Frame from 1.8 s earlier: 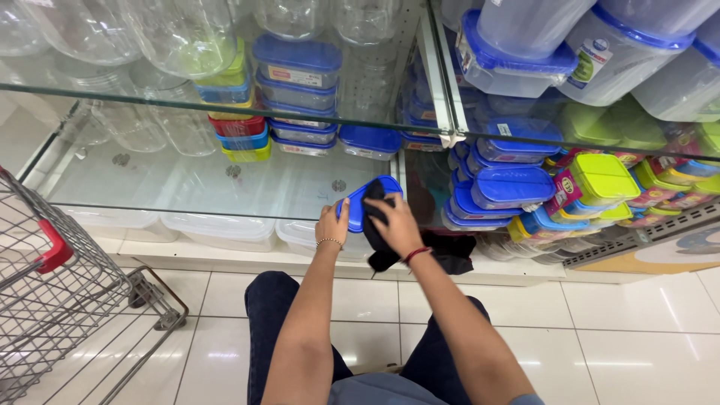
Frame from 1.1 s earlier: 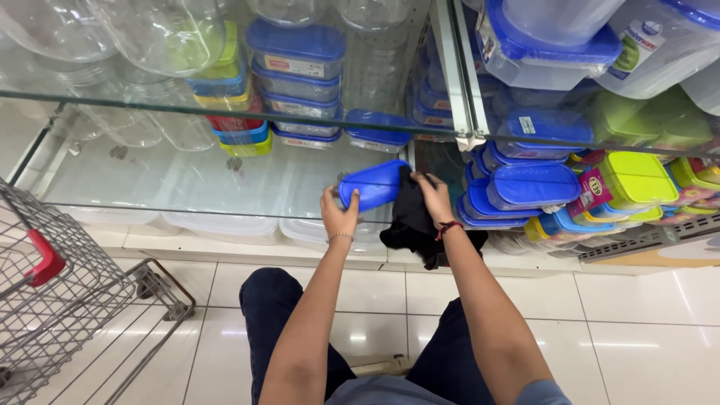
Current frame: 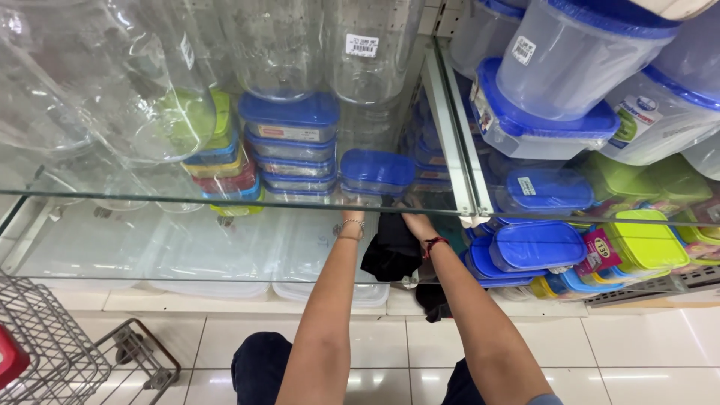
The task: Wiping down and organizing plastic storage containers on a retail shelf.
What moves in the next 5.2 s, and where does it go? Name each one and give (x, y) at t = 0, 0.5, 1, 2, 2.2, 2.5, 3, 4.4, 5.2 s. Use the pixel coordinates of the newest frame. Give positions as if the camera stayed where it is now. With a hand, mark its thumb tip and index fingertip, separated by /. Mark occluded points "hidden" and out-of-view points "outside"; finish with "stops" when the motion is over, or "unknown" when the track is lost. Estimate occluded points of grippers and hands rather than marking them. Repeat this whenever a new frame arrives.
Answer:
black cloth: (391, 247) (393, 249) (401, 273) (563, 265) (536, 262) (472, 252) (364, 307) (351, 301) (350, 310)
small blue-lidded container: (538, 246) (538, 246) (538, 246) (526, 243) (542, 245) (481, 223) (369, 263) (374, 254) (375, 257)
left hand: (362, 196)/(341, 185) (363, 198)/(352, 191) (384, 239)/(379, 226) (513, 272)/(490, 225) (511, 271)/(494, 227) (440, 256)/(425, 215) (358, 299)/(330, 262) (353, 283)/(337, 257) (343, 283)/(333, 259)
right hand: (398, 203)/(407, 193) (398, 204)/(409, 192) (402, 246)/(409, 236) (535, 264)/(550, 247) (527, 267)/(533, 247) (462, 272)/(461, 250) (359, 309)/(343, 284) (343, 300)/(330, 278) (341, 301)/(338, 277)

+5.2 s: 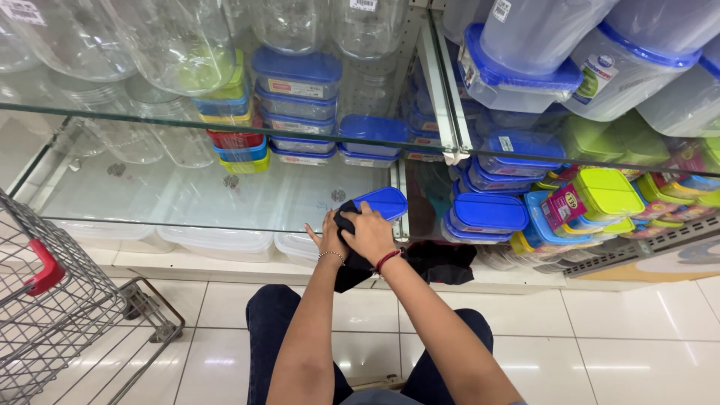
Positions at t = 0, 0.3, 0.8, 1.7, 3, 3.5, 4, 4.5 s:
black cloth: (353, 242) (354, 235) (392, 223) (385, 230) (381, 223) (393, 223) (406, 236) (360, 228)
left hand: (345, 232)/(336, 209) (347, 230)/(334, 208) (371, 237)/(339, 208) (368, 235)/(338, 207) (372, 231)/(359, 208) (371, 231)/(358, 207) (375, 221)/(354, 203) (365, 242)/(351, 218)
right hand: (345, 234)/(343, 213) (337, 223)/(335, 203) (390, 207)/(397, 185) (383, 209)/(387, 188) (382, 218)/(378, 196) (399, 196)/(403, 178) (418, 208)/(423, 197) (356, 238)/(345, 220)

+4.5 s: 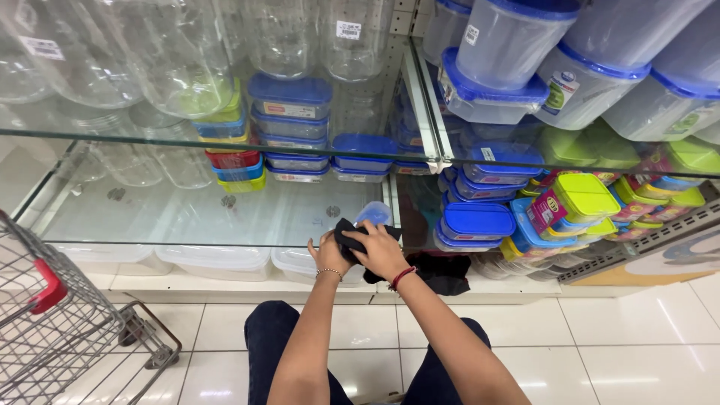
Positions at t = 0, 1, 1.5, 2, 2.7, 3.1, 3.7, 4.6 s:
black cloth: (358, 242) (382, 248) (387, 230) (349, 247) (376, 236) (387, 236) (390, 221) (394, 226)
small blue-lidded container: (367, 223) (367, 230) (363, 223) (364, 218) (354, 221) (352, 208) (383, 136) (377, 131)
left hand: (363, 256)/(349, 233) (374, 261)/(353, 230) (357, 230)/(341, 226) (346, 249)/(338, 225) (354, 244)/(332, 221) (342, 219)/(318, 214) (367, 146)/(345, 137) (379, 209)/(366, 192)
right hand: (354, 252)/(343, 234) (374, 233)/(371, 216) (391, 205)/(400, 188) (340, 245)/(332, 233) (377, 198)/(382, 189) (394, 207)/(417, 197) (409, 146)/(408, 156) (383, 220)/(386, 193)

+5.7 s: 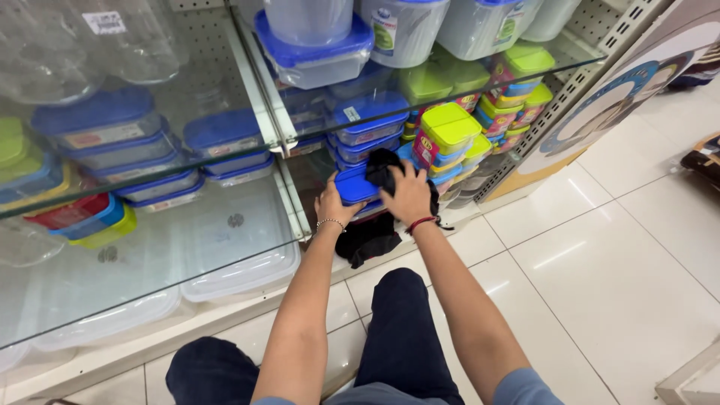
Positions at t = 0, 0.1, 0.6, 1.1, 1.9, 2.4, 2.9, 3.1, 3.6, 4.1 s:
black cloth: (385, 172) (382, 170) (304, 184) (257, 231) (250, 245) (289, 231) (304, 229) (302, 234) (258, 251) (270, 246)
small blue-lidded container: (362, 185) (359, 183) (305, 189) (263, 223) (277, 222) (266, 230) (269, 226) (269, 228) (277, 221) (272, 220)
left hand: (368, 206)/(336, 172) (367, 203)/(334, 172) (310, 213)/(275, 185) (274, 247)/(231, 233) (279, 256)/(246, 240) (278, 252)/(240, 237) (280, 253)/(243, 236) (281, 249)/(243, 237) (271, 253)/(244, 236) (271, 256)/(242, 236)
right hand: (383, 192)/(390, 167) (372, 191)/(384, 167) (310, 193)/(312, 182) (256, 238)/(254, 225) (248, 251)/(239, 243) (264, 217)/(262, 208) (275, 206)/(292, 201) (277, 215)/(299, 212) (255, 259)/(262, 248) (252, 228)/(258, 217)

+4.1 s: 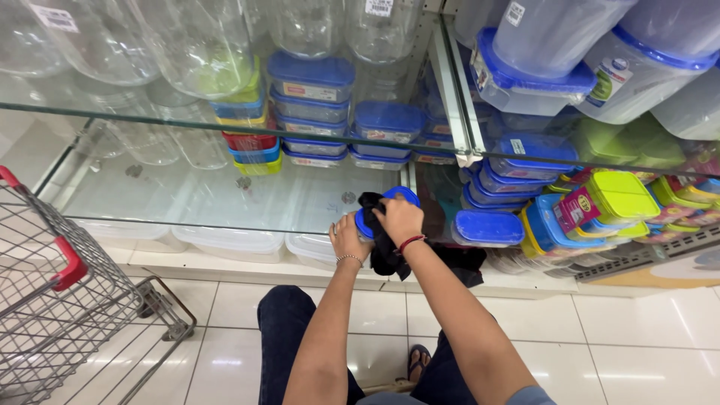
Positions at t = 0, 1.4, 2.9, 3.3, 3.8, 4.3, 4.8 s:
black cloth: (380, 234) (382, 230) (422, 226) (386, 205) (400, 231) (391, 256) (375, 234)
small blue-lidded container: (387, 210) (392, 206) (391, 197) (385, 193) (378, 208) (342, 226) (375, 212)
left hand: (373, 242)/(357, 214) (379, 232)/(369, 217) (403, 217)/(378, 187) (386, 207)/(381, 197) (381, 221)/(372, 200) (349, 241)/(321, 217) (363, 233)/(351, 214)
right hand: (374, 211)/(381, 203) (374, 230)/(366, 215) (404, 204)/(413, 191) (374, 212)/(379, 204) (395, 186)/(406, 188) (383, 223)/(389, 219) (364, 230)/(365, 218)

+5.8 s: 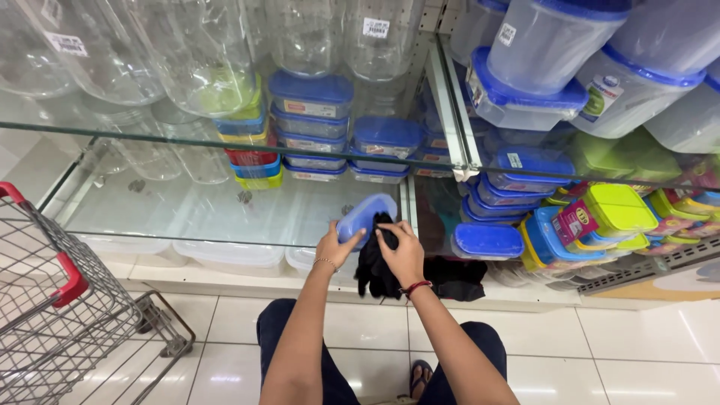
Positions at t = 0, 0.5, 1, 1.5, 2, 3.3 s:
black cloth: (377, 259) (377, 240) (364, 235) (389, 235) (370, 238) (373, 245)
small blue-lidded container: (367, 220) (380, 229) (379, 226) (375, 233) (378, 228) (382, 227)
left hand: (365, 233)/(342, 223) (355, 232)/(350, 237) (350, 234)/(351, 230) (353, 227)/(348, 236) stops
right hand: (377, 232)/(379, 226) (369, 234)/(367, 219) (361, 242)/(356, 227) (380, 225)/(381, 213) (359, 228)/(363, 220) (361, 230)/(370, 223)

